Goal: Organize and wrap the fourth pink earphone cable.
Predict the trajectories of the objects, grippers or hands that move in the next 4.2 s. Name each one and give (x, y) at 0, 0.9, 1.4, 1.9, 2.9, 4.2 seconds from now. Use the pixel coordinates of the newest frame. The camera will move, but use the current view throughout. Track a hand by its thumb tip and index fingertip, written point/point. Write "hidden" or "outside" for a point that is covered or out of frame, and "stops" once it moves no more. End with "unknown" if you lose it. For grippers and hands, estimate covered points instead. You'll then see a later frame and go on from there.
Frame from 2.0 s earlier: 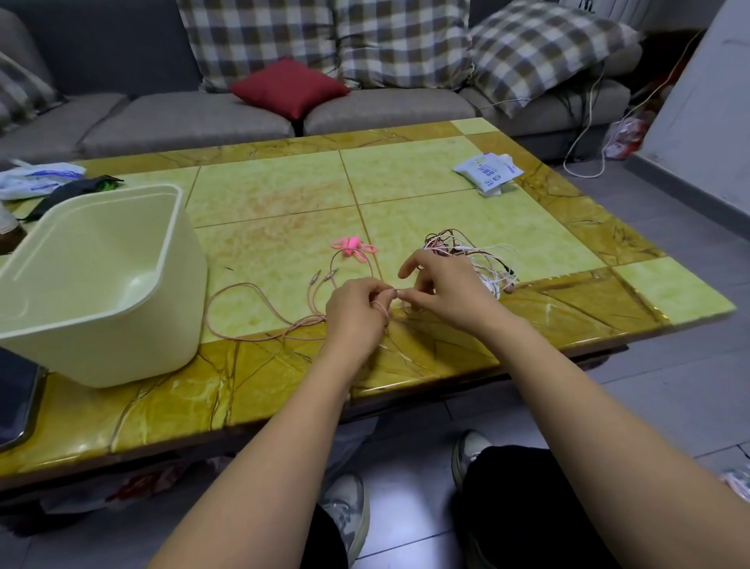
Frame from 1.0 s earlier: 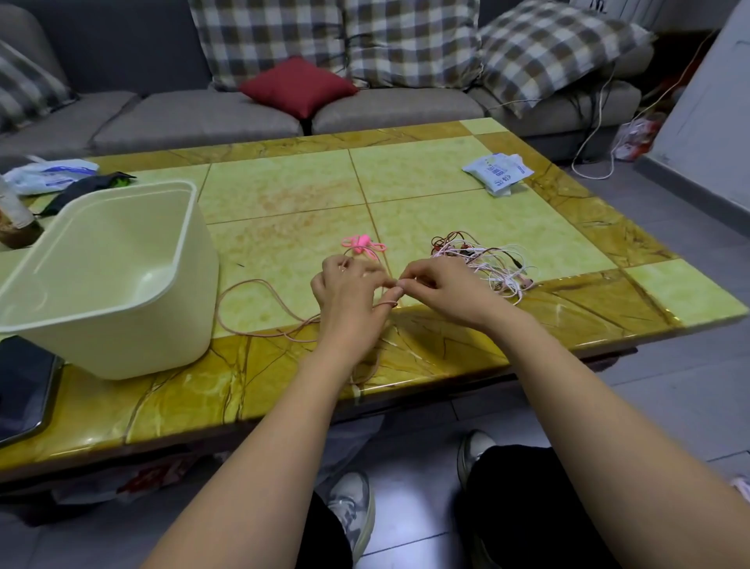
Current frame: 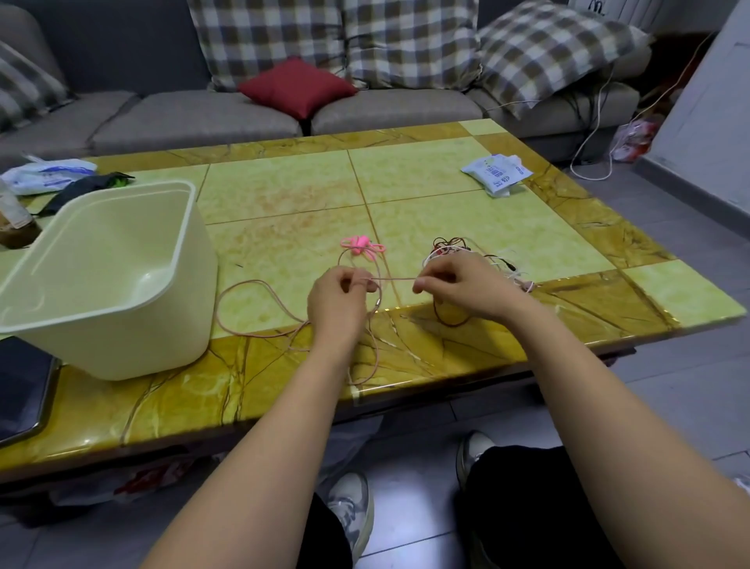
pale pink earphone cable: (300, 324) (304, 323) (339, 311) (307, 313) (346, 307) (297, 317)
tangled bunch of white and dark red earphones: (478, 260) (476, 289) (446, 301) (462, 301) (502, 270) (505, 283)
left hand: (360, 266)/(372, 277) (353, 284)/(367, 291) (311, 306)/(299, 269) (381, 275)/(391, 286) (303, 273)/(311, 263) (331, 263)/(339, 265)
right hand: (414, 283)/(415, 294) (369, 298)/(384, 302) (437, 259)/(442, 275) (406, 301)/(405, 291) (443, 257)/(437, 268) (437, 283)/(426, 291)

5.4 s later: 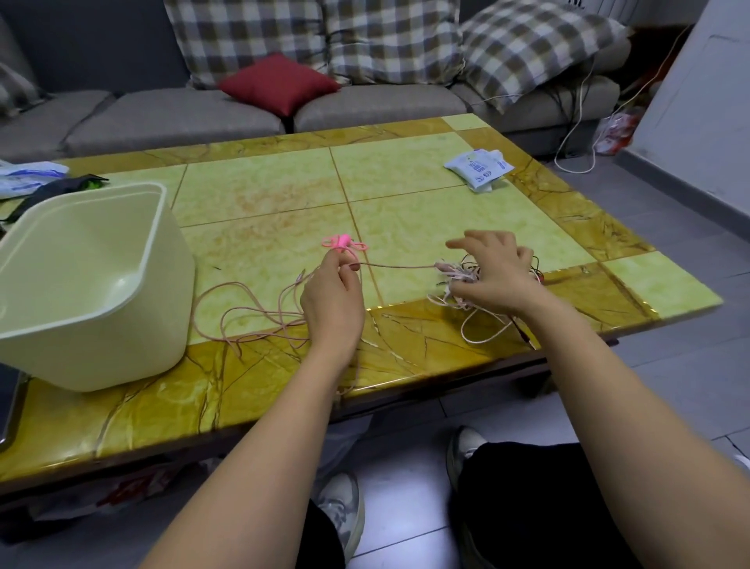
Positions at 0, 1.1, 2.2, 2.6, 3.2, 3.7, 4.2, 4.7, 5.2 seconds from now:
tangled bunch of white and dark red earphones: (471, 287) (470, 299) (438, 320) (439, 290) (426, 307) (431, 286) (425, 300) (421, 304) (430, 318)
left hand: (335, 265)/(350, 262) (312, 259)/(325, 257) (382, 289)/(387, 298) (371, 265)/(378, 274) (384, 268)/(393, 274) (379, 266)/(384, 272) (379, 271)/(386, 280) (394, 274)/(396, 282) (382, 289)/(398, 283)
right hand: (447, 283)/(447, 245) (415, 257)/(418, 265) (420, 290)/(423, 295) (495, 213)/(494, 222) (421, 284)/(408, 263) (468, 259)/(452, 256) (424, 268)/(427, 269) (438, 267)/(419, 245) (415, 286)/(415, 284)

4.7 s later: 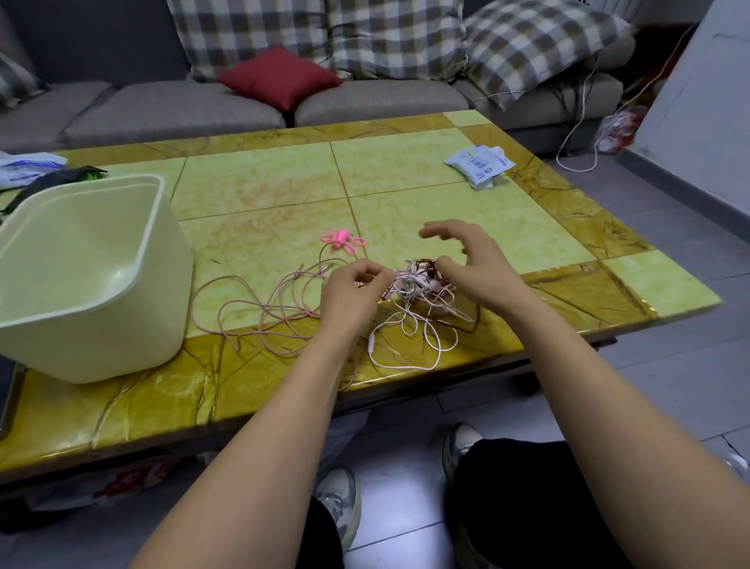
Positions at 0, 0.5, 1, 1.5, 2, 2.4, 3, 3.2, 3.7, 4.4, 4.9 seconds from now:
tangled bunch of white and dark red earphones: (420, 299) (428, 313) (426, 305) (425, 307) (425, 306) (423, 308) (425, 309) (422, 311) (420, 312) (420, 316) (408, 313)
left hand: (393, 269)/(394, 277) (380, 284)/(397, 278) (397, 281)/(396, 278) (395, 273)/(397, 277) (392, 274)/(395, 280) (397, 281)/(398, 282) (403, 281)/(407, 279) (407, 275)/(408, 273) (401, 278)/(407, 279) (402, 283)/(402, 282) (387, 271)/(387, 273)
right hand: (436, 262)/(418, 240) (414, 281)/(414, 279) (431, 269)/(412, 258) (411, 268)/(407, 270) (409, 269)/(420, 266) (403, 282)/(413, 273) (413, 283)/(425, 270) (414, 278)/(428, 267) (413, 282)/(422, 267) (412, 281)/(426, 276) (399, 299)/(409, 284)

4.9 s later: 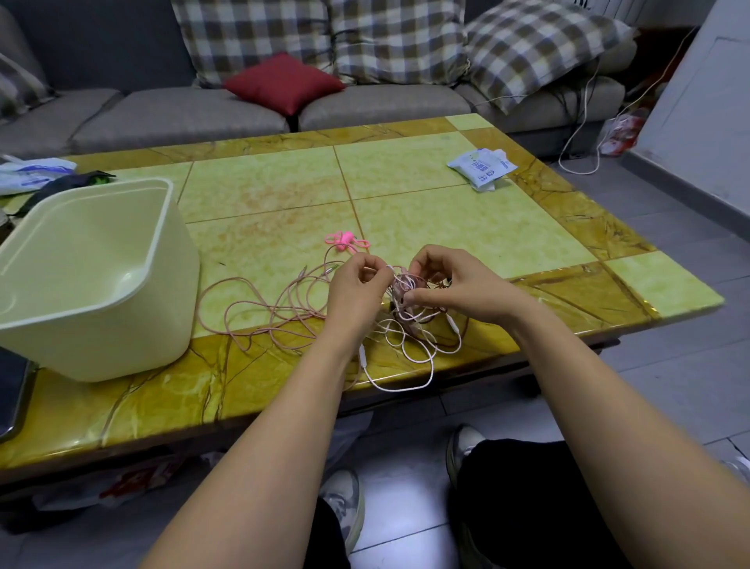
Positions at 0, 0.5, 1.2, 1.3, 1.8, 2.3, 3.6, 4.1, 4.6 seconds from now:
tangled bunch of white and dark red earphones: (411, 313) (417, 303) (410, 298) (406, 299) (439, 286) (429, 308) stops
left hand: (390, 271)/(390, 274) (398, 250)/(405, 267) (383, 255)/(402, 253) (374, 244)/(392, 242) (375, 247)/(389, 242) (384, 266)/(399, 264) (395, 279)/(404, 291) (396, 275)/(412, 265) (401, 277)/(408, 266)
right hand: (403, 299)/(412, 285) (425, 270)/(429, 262) (407, 313)/(402, 275) (411, 324)/(404, 278) (482, 280)/(479, 246) (417, 268)/(414, 268) (415, 260)/(418, 258) (421, 258)/(421, 261) (417, 284)/(416, 266)

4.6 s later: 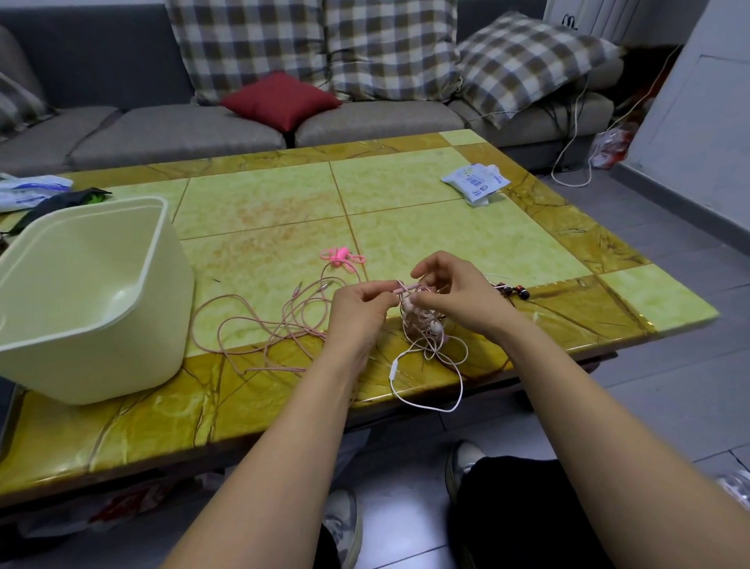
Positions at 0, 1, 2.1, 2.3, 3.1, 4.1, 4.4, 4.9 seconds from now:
tangled bunch of white and dark red earphones: (424, 321) (435, 301) (422, 312) (422, 315) (420, 322) (416, 322) (416, 325) (417, 318)
left hand: (396, 294)/(403, 282) (376, 280)/(393, 286) (370, 300)/(392, 304) (381, 298)/(406, 303) (402, 294)/(404, 299) (384, 298)/(398, 297) (391, 299)/(399, 304) (396, 298)/(400, 300)
right hand: (412, 300)/(411, 282) (452, 261)/(437, 257) (406, 298)/(398, 285) (410, 299)/(415, 295) (413, 299)/(409, 289) (404, 301)/(407, 296) (400, 308)/(414, 303) (432, 294)/(409, 269)

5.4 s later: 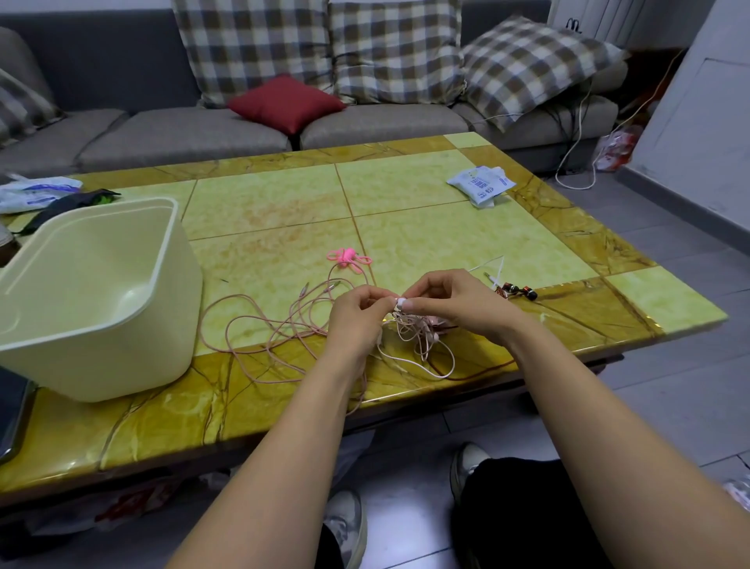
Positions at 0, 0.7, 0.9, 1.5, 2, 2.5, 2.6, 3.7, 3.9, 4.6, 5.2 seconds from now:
tangled bunch of white and dark red earphones: (422, 327) (423, 332) (423, 333) (427, 329) (424, 314) (450, 300) (453, 291) (454, 314) (439, 319) (420, 319) (419, 320)
left hand: (394, 297)/(397, 299) (378, 282)/(379, 282) (384, 286)/(393, 277) (391, 291)/(399, 297) (391, 279)/(398, 290) (385, 283)/(397, 288) (401, 281)/(405, 284) (398, 311)/(395, 298) (409, 305)/(400, 298) (389, 297)/(388, 302) (403, 286)/(405, 306)
right hand: (401, 307)/(405, 304) (407, 303)/(403, 314) (403, 306)/(405, 312) (418, 306)/(408, 291) (436, 275)/(428, 276) (443, 286)/(433, 276) (444, 274)/(443, 265) (413, 320)/(416, 315) (416, 319)/(413, 310) (423, 312)/(413, 297) (411, 313)/(417, 303)

